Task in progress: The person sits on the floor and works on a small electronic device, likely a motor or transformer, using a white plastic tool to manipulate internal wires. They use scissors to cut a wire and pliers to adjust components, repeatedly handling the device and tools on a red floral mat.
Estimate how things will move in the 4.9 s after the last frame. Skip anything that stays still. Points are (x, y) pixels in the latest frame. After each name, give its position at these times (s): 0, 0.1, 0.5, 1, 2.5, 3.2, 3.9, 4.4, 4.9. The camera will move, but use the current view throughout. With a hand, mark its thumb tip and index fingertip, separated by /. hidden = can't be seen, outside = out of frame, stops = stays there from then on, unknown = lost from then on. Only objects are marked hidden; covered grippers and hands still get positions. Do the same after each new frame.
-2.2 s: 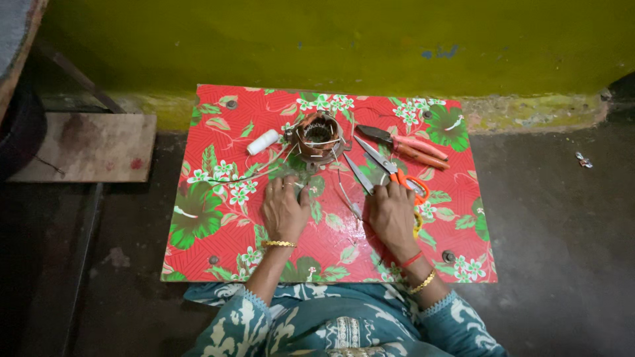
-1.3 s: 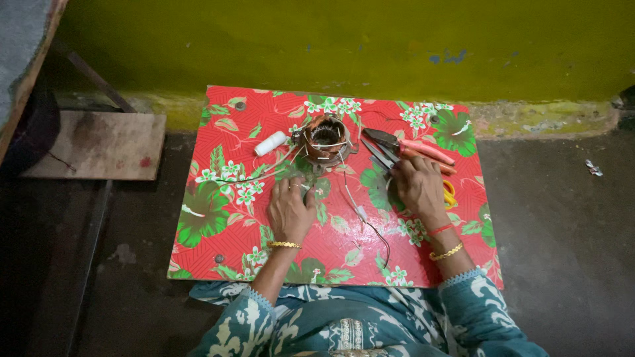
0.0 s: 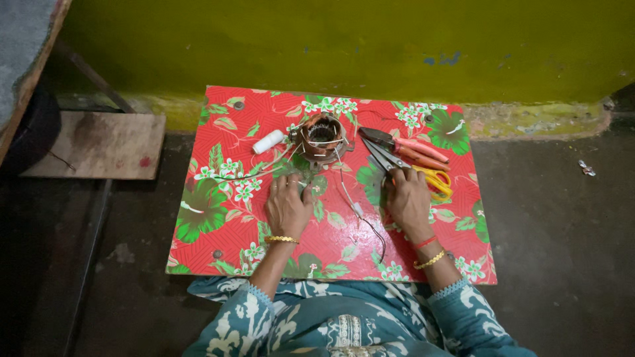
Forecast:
red-handled pliers: (403, 146) (403, 146) (403, 146) (409, 144) (413, 164) stops
left hand: (309, 187)/(297, 178) (309, 187)/(297, 178) (310, 188)/(298, 178) (309, 187)/(297, 179) (306, 188)/(298, 181) (301, 182)/(296, 176) (304, 184)/(290, 173) (333, 170)/(302, 94) (330, 171)/(314, 91)
right hand: (388, 182)/(391, 171) (388, 184)/(392, 173) (395, 169)/(401, 153) (421, 158)/(421, 138) (385, 197)/(399, 174) (382, 196)/(397, 173) (380, 199)/(398, 176) stops

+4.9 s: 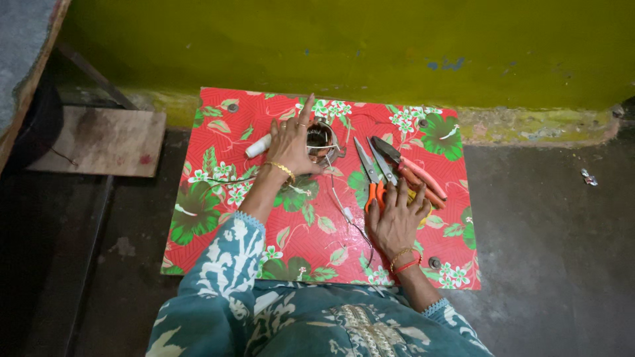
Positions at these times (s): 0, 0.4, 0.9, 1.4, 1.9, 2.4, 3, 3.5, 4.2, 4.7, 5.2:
copper-wound motor stator: (317, 144) (320, 145) (332, 159) stops
white thread spool: (259, 147) (259, 147) (259, 147) (259, 147) (261, 143) (301, 166) (308, 187) (296, 229) (287, 230) (271, 232) (271, 232)
left hand: (323, 174)/(308, 96) (326, 176)/(309, 99) (343, 191)/(322, 110) (244, 159)/(231, 142) (265, 150)/(258, 138) (302, 174)/(307, 163) (305, 185)/(309, 176) (294, 217)/(297, 204) (323, 169)/(321, 156) (326, 171)/(324, 166) (328, 176)/(327, 168)
right hand: (373, 203)/(391, 183) (373, 202)/(391, 182) (373, 202)/(391, 182) (373, 204)/(393, 185) (373, 204)/(390, 187) (349, 203)/(363, 182) (354, 191)/(346, 201) (348, 209)/(347, 209) (345, 170)/(348, 150) (354, 165)/(358, 155) (354, 164)/(358, 153)

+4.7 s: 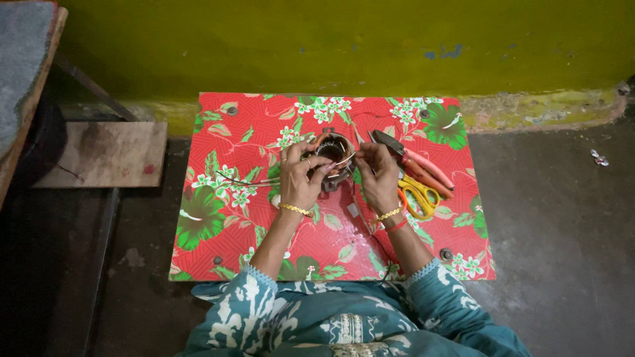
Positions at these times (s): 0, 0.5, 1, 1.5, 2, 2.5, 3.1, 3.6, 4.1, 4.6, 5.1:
left hand: (330, 166)/(328, 161) (332, 171)/(330, 163) (331, 169)/(329, 164) (329, 170)/(328, 165) (331, 170)/(328, 165) (326, 146)/(329, 136) (326, 140)/(338, 134) (331, 141)/(342, 135) (329, 140)/(336, 134) (316, 137)/(319, 126) (326, 148)/(308, 137)
right hand: (358, 159)/(361, 149) (358, 158)/(361, 147) (360, 157)/(364, 147) (365, 148)/(364, 141) (352, 144)/(353, 143) (355, 154)/(357, 143) (353, 160)/(353, 150) (348, 160)/(352, 150) (343, 155)/(349, 144) (361, 146)/(360, 139) (355, 150)/(353, 143)

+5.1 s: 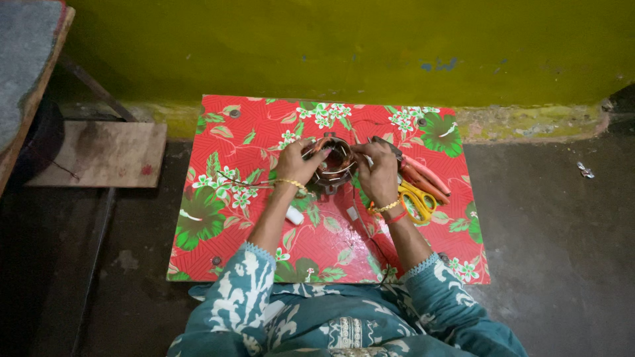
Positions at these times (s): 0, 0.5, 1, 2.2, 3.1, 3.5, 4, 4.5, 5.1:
right hand: (356, 154)/(355, 148) (353, 159)/(350, 151) (352, 159)/(348, 152) (342, 155)/(334, 139) (344, 156)/(333, 137) (337, 156)/(329, 140) (332, 149)/(337, 143) (338, 147)/(346, 146) (335, 159)/(342, 145)

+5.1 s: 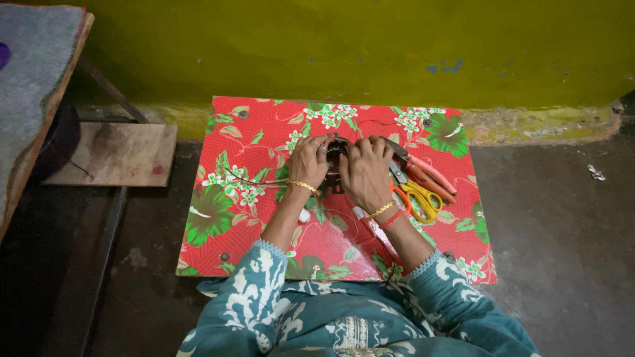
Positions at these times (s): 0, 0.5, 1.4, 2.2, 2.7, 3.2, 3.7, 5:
left hand: (323, 143)/(325, 139) (323, 144)/(325, 139) (319, 142)/(323, 137) (310, 151)/(314, 140) (309, 165)/(305, 167) (316, 166)/(314, 161) (318, 147)/(309, 131) (329, 143)/(328, 130)
right hand: (341, 157)/(348, 143) (341, 160)/(349, 146) (355, 162)/(354, 147) (346, 169)/(352, 145) (326, 169)/(323, 160) (325, 172)/(322, 161) (368, 137)/(361, 119) (353, 146)/(348, 131)

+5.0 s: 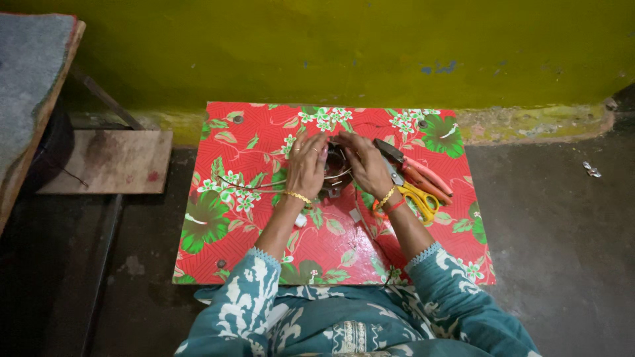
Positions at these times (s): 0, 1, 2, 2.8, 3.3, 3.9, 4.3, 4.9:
orange-handled scissors: (379, 204) (379, 204) (379, 204) (383, 184) (389, 193) (393, 197) (393, 197) (398, 197)
left hand: (324, 147)/(323, 134) (329, 148)/(329, 137) (328, 131)/(326, 108) (320, 179)/(317, 166) (382, 265)/(386, 246) (388, 284)/(396, 276) (380, 278)/(398, 276) (370, 216)/(376, 213)
right hand: (348, 149)/(343, 134) (344, 150)/(344, 135) (394, 183)/(397, 170) (375, 210)/(388, 195) (398, 205)/(398, 188) (395, 197)/(394, 189) (389, 197)/(384, 189) (394, 199)/(387, 188)

